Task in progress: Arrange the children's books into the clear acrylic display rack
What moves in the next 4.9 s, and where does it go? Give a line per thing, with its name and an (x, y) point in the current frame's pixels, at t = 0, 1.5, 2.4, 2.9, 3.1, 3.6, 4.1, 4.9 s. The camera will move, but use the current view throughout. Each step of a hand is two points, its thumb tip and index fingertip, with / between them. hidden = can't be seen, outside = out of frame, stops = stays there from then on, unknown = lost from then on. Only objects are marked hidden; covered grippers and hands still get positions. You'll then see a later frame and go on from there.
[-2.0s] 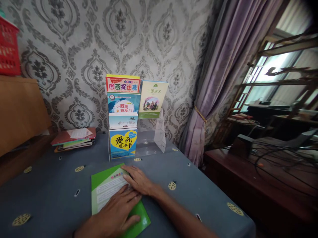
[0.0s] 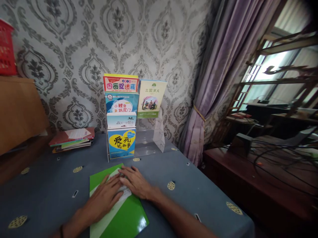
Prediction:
green picture puzzle book: (115, 200) (116, 201) (118, 208) (117, 208) (118, 207) (115, 209) (115, 213) (110, 206)
left hand: (122, 194)/(127, 183) (123, 190)/(127, 178) (116, 179)/(112, 174) (115, 180)/(112, 182) (115, 180)/(110, 187) (110, 178)/(108, 183) (113, 180)/(106, 186) (110, 176)/(111, 178)
right hand: (120, 179)/(116, 171) (120, 178)/(117, 170) (120, 183)/(117, 174) (119, 186)/(116, 174) (121, 184)/(118, 172) (109, 203)/(110, 177) outside/(90, 209) (111, 194)/(103, 197)

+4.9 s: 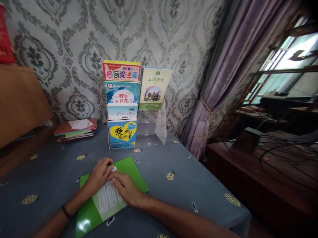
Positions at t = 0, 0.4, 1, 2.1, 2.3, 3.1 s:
left hand: (111, 165)/(112, 167) (115, 168)/(115, 167) (127, 199)/(130, 175) (107, 222)/(115, 188) (107, 224)/(115, 188) (107, 181)/(104, 166)
right hand: (112, 181)/(105, 183) (126, 183)/(119, 175) (126, 171)/(124, 163) (120, 190)/(118, 177) (118, 192)/(118, 179) (112, 208)/(115, 184)

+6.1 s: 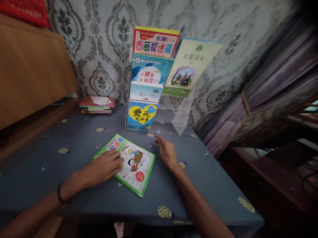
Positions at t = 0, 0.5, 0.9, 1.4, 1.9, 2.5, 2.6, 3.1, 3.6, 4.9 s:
green picture puzzle book: (127, 162) (128, 162) (127, 164) (126, 162) (125, 162) (124, 169) (124, 173) (125, 170) stops
left hand: (120, 168)/(123, 165) (123, 151)/(127, 144) (122, 146)/(125, 141) (121, 146)/(124, 141) (128, 151)/(130, 144) (137, 168)/(142, 161) (137, 169)/(142, 163) (138, 176)/(145, 172) (138, 216)/(152, 212) (112, 174)/(115, 161)
right hand: (157, 142)/(151, 136) (135, 161)/(131, 152) (128, 170)/(126, 155) (141, 164)/(140, 152) (144, 168)/(144, 157) (149, 183)/(143, 176) (146, 176)/(139, 166) (140, 155)/(134, 150) (139, 156)/(134, 149) (119, 159)/(121, 147)

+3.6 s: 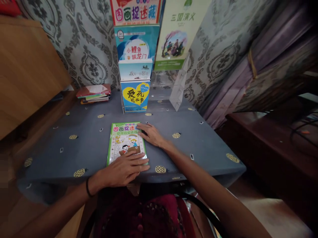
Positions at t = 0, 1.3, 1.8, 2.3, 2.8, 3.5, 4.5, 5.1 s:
green picture puzzle book: (127, 145) (129, 145) (129, 146) (132, 147) (127, 147) (130, 144) (144, 116) (147, 117)
left hand: (140, 172)/(151, 169) (117, 149)/(118, 140) (118, 148)/(121, 140) unknown
right hand: (138, 133)/(134, 128) (122, 137)/(122, 128) (118, 136)/(114, 130) (120, 135)/(116, 130) (127, 135)/(126, 127) (134, 138)/(135, 128) (159, 107)/(152, 109) (162, 114)/(158, 114)

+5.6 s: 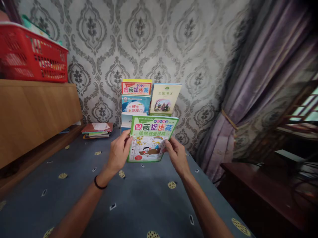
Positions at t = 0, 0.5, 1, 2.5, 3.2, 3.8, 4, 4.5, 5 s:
green picture puzzle book: (150, 139) (178, 113) (179, 109) (170, 112) (165, 112) stops
left hand: (131, 138)/(134, 133) (154, 115)/(156, 112) (161, 111)/(162, 105) (158, 116)/(158, 108) (161, 119)/(156, 109) (164, 123)/(162, 118) (164, 123)/(163, 118) (164, 125)/(164, 120) (164, 127)/(164, 121)
right hand: (165, 140)/(162, 143) (193, 114)/(193, 113) (189, 110)/(189, 110) (178, 112)/(178, 111) (176, 114)/(175, 114) (176, 113)/(175, 112) (176, 113)/(175, 112) (176, 114)/(175, 112) (170, 120)/(169, 121)

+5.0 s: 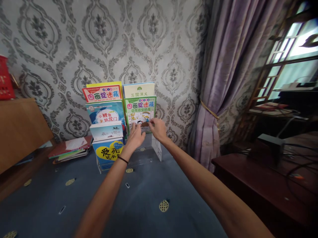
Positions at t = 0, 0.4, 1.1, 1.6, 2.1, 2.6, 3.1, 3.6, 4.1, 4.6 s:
reddish-brown book with white panel: (72, 145) (72, 145) (72, 145) (72, 145) (72, 145) (72, 145) (71, 146) (71, 147) (67, 154) (58, 195)
left hand: (144, 133)/(143, 126) (143, 134)/(142, 128) (142, 136)/(141, 129) (143, 138)/(142, 132) (143, 164)/(145, 160) (87, 179)/(93, 178) (86, 149)/(81, 143) (81, 152)/(80, 149) (70, 167)/(75, 164) (58, 215)/(68, 207)
right hand: (150, 123)/(148, 125) (148, 125)/(147, 127) (150, 125)/(148, 126) (150, 127)/(148, 128) (144, 151)/(142, 153) (115, 193)/(114, 198) (89, 215)/(87, 220) (88, 214)/(85, 222) (88, 215)/(85, 223) (85, 212)/(81, 217)

